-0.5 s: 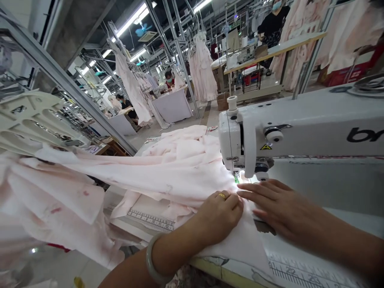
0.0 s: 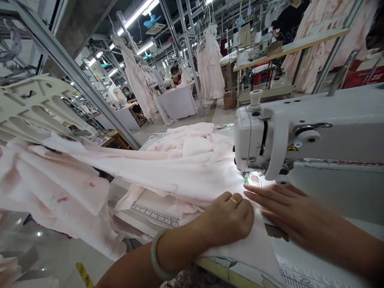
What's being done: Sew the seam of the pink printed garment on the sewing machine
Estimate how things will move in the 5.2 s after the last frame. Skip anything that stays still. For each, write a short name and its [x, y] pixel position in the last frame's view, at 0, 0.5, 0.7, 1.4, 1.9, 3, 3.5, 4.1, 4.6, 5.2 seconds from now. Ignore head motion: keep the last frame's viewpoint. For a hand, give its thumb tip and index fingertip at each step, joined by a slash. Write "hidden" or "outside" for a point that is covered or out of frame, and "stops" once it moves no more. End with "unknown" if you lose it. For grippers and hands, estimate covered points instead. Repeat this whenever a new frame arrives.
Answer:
left hand: [247, 210]/[242, 212] [247, 211]/[247, 209] [246, 207]/[245, 208] [247, 186]/[241, 190] [241, 190]/[244, 193] [236, 193]/[233, 188] [245, 224]/[246, 227] [239, 204]/[242, 207] [244, 210]/[242, 212] [248, 218]/[244, 219]
right hand: [264, 208]/[244, 195] [268, 206]/[252, 203] [266, 207]/[248, 202] [266, 202]/[253, 202] [263, 205]/[254, 209] [278, 242]/[251, 237] [270, 252]/[259, 262] [270, 237]/[251, 226] [265, 229]/[259, 234] [266, 226]/[267, 232]

